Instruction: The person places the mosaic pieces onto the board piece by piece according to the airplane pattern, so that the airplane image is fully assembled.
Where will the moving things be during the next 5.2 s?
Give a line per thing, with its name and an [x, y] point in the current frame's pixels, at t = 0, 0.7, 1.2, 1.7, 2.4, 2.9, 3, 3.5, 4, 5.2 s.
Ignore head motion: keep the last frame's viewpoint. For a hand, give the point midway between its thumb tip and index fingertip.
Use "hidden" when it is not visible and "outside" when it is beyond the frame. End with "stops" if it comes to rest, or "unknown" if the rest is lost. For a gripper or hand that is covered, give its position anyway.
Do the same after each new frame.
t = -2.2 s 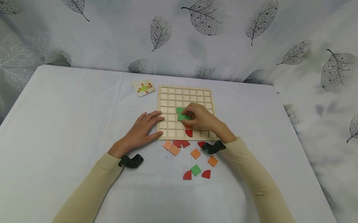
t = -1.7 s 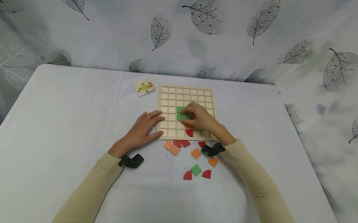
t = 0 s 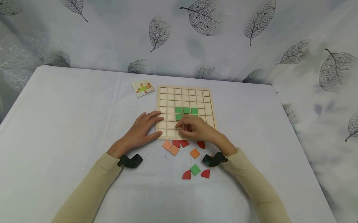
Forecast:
red quarter-circle tile: [177, 144] [177, 144] [177, 144] [178, 144] [179, 145] [180, 145] [180, 145] [179, 142] [179, 137] [180, 124]
right hand: [180, 130] [180, 144] [179, 147] [179, 146] [180, 147] [181, 147] [181, 147] [181, 145] [181, 140] [180, 126]

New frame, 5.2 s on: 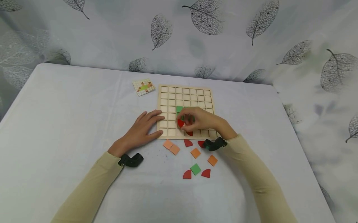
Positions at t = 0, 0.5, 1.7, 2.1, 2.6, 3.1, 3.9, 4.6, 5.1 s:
red quarter-circle tile: [181, 123] [180, 118] [174, 110] stops
right hand: [181, 125] [181, 120] [174, 111] [173, 110] [172, 110] [172, 110] [174, 112] [176, 117] [180, 124]

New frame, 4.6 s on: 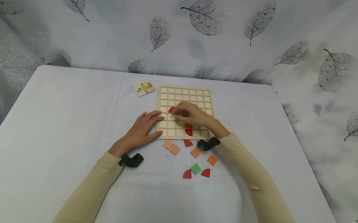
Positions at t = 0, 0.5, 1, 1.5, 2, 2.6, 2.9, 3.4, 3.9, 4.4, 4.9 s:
green square tile: [196, 168] [196, 168] [196, 168] [196, 168] [196, 168] [196, 168] [196, 169] [196, 170] [196, 170] [195, 166] [192, 154]
right hand: [175, 117] [180, 124] [183, 131] [187, 142] [193, 153] [199, 170] [199, 173] [198, 173] [198, 173] [196, 170] [194, 157]

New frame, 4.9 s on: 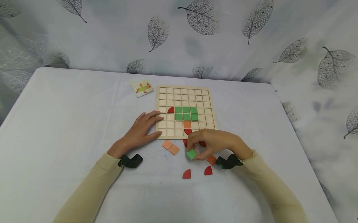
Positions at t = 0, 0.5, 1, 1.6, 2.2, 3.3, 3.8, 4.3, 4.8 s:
green square tile: [192, 154] [187, 144] [183, 136] [178, 126] [175, 119] [170, 116] stops
right hand: [193, 157] [189, 146] [185, 139] [180, 128] [176, 121] [172, 121] [175, 122] [177, 127] [181, 134]

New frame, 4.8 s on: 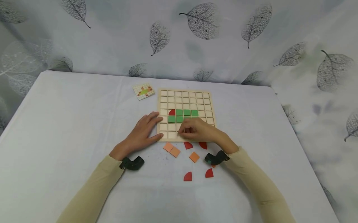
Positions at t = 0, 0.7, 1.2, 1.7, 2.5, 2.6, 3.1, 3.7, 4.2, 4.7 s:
red quarter-circle tile: [189, 146] [187, 146] [186, 148] [186, 150] [185, 150] [185, 150] [184, 148] [181, 142] [178, 135] [174, 128]
right hand: [182, 136] [192, 147] [190, 150] [188, 151] [186, 151] [186, 151] [186, 149] [184, 143] [180, 136] [176, 130]

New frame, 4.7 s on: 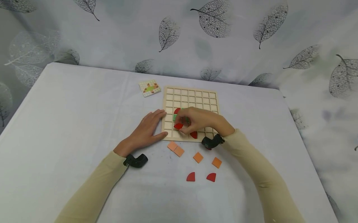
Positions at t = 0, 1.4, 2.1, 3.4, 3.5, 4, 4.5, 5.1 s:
red quarter-circle tile: [178, 126] [169, 117] stops
right hand: [181, 129] [170, 118] [170, 118] [176, 122] [177, 124] [179, 129] [182, 144] [181, 153]

